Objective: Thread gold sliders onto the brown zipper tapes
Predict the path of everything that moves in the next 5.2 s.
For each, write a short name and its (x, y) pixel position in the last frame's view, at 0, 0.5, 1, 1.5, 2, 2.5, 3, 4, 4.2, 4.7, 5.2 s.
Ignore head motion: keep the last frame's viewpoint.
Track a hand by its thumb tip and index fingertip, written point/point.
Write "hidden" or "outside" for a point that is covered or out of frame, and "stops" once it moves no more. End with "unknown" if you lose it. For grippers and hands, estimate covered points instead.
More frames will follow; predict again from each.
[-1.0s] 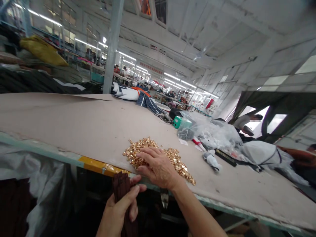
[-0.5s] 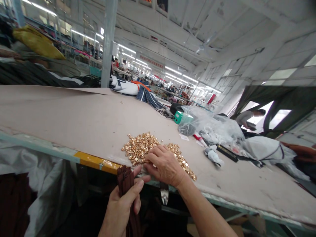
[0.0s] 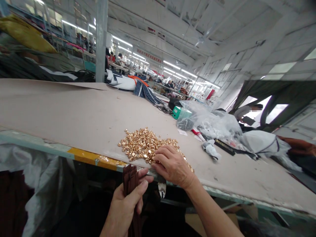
bundle of brown zipper tapes: (131, 186) (138, 189) (137, 195) (145, 205) (144, 206) (144, 207) (141, 202) (148, 207) (139, 197) (145, 197) (143, 191)
brown zipper tape: hidden hidden hidden hidden hidden hidden hidden (162, 218) (158, 230) (159, 229) (165, 228)
gold zipper slider: hidden hidden (166, 195) (165, 214) (166, 219) (164, 223) (164, 196) (165, 189) stops
left hand: (148, 179)/(145, 171) (154, 182)/(151, 175) (155, 191)/(156, 196) (163, 209)/(161, 211) (161, 212)/(159, 212) (162, 212)/(156, 213) (158, 206)/(156, 206) (167, 213)/(162, 223) (160, 194)/(154, 209) (162, 198)/(158, 212) (160, 195)/(158, 207)
right hand: (154, 165)/(154, 163) (169, 163)/(166, 162) (170, 198)/(167, 193) (167, 222)/(164, 215) (168, 226)/(163, 212) (166, 231)/(161, 216) (166, 205)/(165, 196) (165, 210)/(168, 216) (169, 206)/(166, 207) (168, 218)/(165, 219) (173, 199)/(169, 209)

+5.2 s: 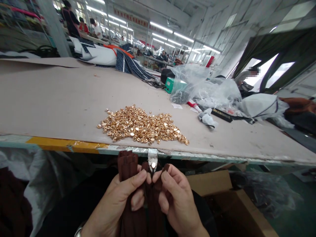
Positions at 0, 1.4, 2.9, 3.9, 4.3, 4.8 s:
bundle of brown zipper tapes: (128, 170) (134, 166) (130, 168) (134, 167) (136, 174) (127, 174)
brown zipper tape: (154, 201) (151, 196) (150, 196) (148, 192) (151, 195) (159, 149)
left hand: (148, 171)/(147, 182) (153, 165)/(149, 178) (150, 166)/(147, 175) (153, 165)/(149, 173) (158, 179)/(152, 190) (145, 173)/(142, 184)
right hand: (162, 173)/(159, 182) (156, 167)/(160, 177) (155, 172)/(162, 179) (155, 140)/(155, 142) (150, 157)/(151, 168) (150, 144)/(148, 144)

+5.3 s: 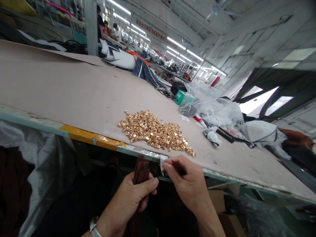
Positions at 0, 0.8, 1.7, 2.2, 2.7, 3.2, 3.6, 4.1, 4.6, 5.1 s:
bundle of brown zipper tapes: (141, 174) (149, 185) (147, 178) (147, 173) (149, 166) (151, 164) (150, 163) (150, 165) (148, 166) (152, 176)
brown zipper tape: (181, 170) (178, 187) (180, 216) (181, 191) (179, 185) (178, 183) (179, 181) (179, 179) (178, 163) hidden
brown zipper tape: hidden hidden (159, 216) (166, 206) (161, 198) (162, 197) (162, 196) (160, 195) (163, 186) (171, 200)
gold zipper slider: hidden (166, 171) (166, 171) (166, 171) (166, 171) (166, 171) (166, 171) (166, 170) (165, 171) (172, 186)
left hand: (159, 176)/(154, 187) (167, 200)/(161, 201) (164, 181)/(159, 190) (167, 178)/(163, 187) (167, 175)/(160, 184) (168, 173)/(160, 178) (167, 171)/(161, 180) (167, 170)/(160, 181) (163, 164)/(158, 176) (172, 179)/(165, 185)
right hand: (166, 164)/(165, 167) (160, 184)/(161, 181) (171, 201)/(167, 201) (175, 180)/(169, 188) (169, 178)/(170, 184) (168, 176)/(169, 185) (169, 172)/(168, 183) (170, 171)/(168, 183) (172, 156)/(172, 164) (174, 162)/(169, 173)

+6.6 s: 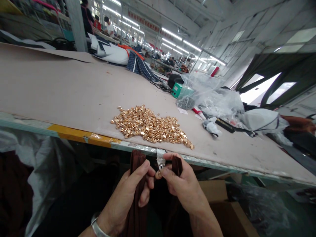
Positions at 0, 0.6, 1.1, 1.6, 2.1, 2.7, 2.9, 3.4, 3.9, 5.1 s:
bundle of brown zipper tapes: (138, 166) (139, 168) (141, 169) (131, 169) (140, 172) (140, 166) (140, 165) (143, 163) (144, 162) (146, 163)
brown zipper tape: hidden hidden hidden (153, 193) (154, 203) (161, 198) (159, 197) (159, 194) (159, 192) (162, 184)
small bunch of brown zippers with sliders: (177, 167) (177, 161) (163, 199) (176, 187) (176, 212) (184, 175) (180, 172) (179, 170) (178, 169) (175, 156)
gold zipper slider: (159, 174) (160, 167) (163, 164) stops
left hand: (148, 161)/(156, 177) (148, 162)/(157, 176) (151, 168)/(158, 174) (149, 166)/(149, 177) (157, 175)/(153, 184) (159, 169)/(154, 181) (161, 168)/(152, 178) (162, 168)/(152, 177) (163, 166)/(155, 175) (161, 160)/(157, 174)
right hand: (162, 168)/(163, 160) (164, 160)/(165, 153) (140, 209)/(150, 199) (158, 186)/(158, 192) (164, 198)/(158, 195) (172, 172)/(169, 182) (168, 172)/(171, 179) (166, 171)/(170, 177) (166, 168)/(169, 176) (168, 151)/(171, 159)

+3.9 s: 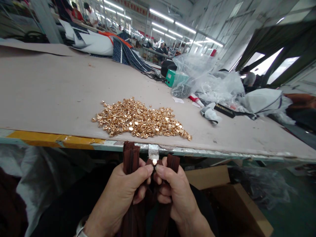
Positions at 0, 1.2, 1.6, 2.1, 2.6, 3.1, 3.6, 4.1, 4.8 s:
bundle of brown zipper tapes: (131, 162) (135, 163) (138, 166) (132, 169) (131, 169) (128, 171) (140, 179) (132, 178) (131, 173)
brown zipper tape: (151, 194) (155, 185) (159, 193) hidden hidden hidden hidden hidden hidden
small bunch of brown zippers with sliders: (173, 165) (169, 151) (165, 156) (165, 135) (177, 165) (167, 168) (166, 184) (180, 178) (177, 181)
left hand: (154, 164)/(146, 175) (152, 158)/(149, 173) (159, 167)/(152, 178) (152, 168)/(148, 177) (152, 171)/(149, 178) (148, 175)/(146, 180) (161, 190)/(158, 177) (151, 174)/(149, 180) (149, 172)/(148, 181)
right hand: (158, 166)/(163, 173) (160, 146)/(164, 155) (155, 151)/(156, 160) (160, 135)/(163, 137) (160, 158)/(159, 165) (154, 164)/(152, 168) (145, 186)/(150, 185) (159, 179)/(158, 181) (158, 180)/(160, 187)

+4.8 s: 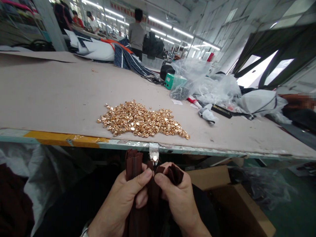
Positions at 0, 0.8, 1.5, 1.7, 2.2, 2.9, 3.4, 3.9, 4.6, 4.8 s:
bundle of brown zipper tapes: (134, 169) (133, 159) (136, 156) (137, 160) (136, 160) (135, 165) (132, 163) (134, 166) stops
brown zipper tape: (154, 192) (152, 185) (152, 184) (153, 180) (154, 184) hidden hidden hidden hidden hidden
small bunch of brown zippers with sliders: (175, 175) (173, 162) (171, 160) (174, 160) (165, 141) (171, 140) (167, 144) (168, 187) (175, 172) (170, 182)
left hand: (150, 167)/(149, 176) (153, 162)/(146, 174) (156, 158)/(151, 169) (155, 158)/(150, 171) (152, 154)/(149, 173) (154, 164)/(150, 172) (148, 159)/(150, 173) (153, 164)/(153, 168) stops
right hand: (158, 174)/(160, 181) (159, 165)/(165, 171) (158, 159)/(160, 168) (159, 157)/(161, 166) (159, 140)/(163, 148) (156, 139)/(159, 142) (155, 143)/(156, 146) (159, 176)/(149, 163) (157, 169)/(154, 168) (160, 172)/(151, 163)

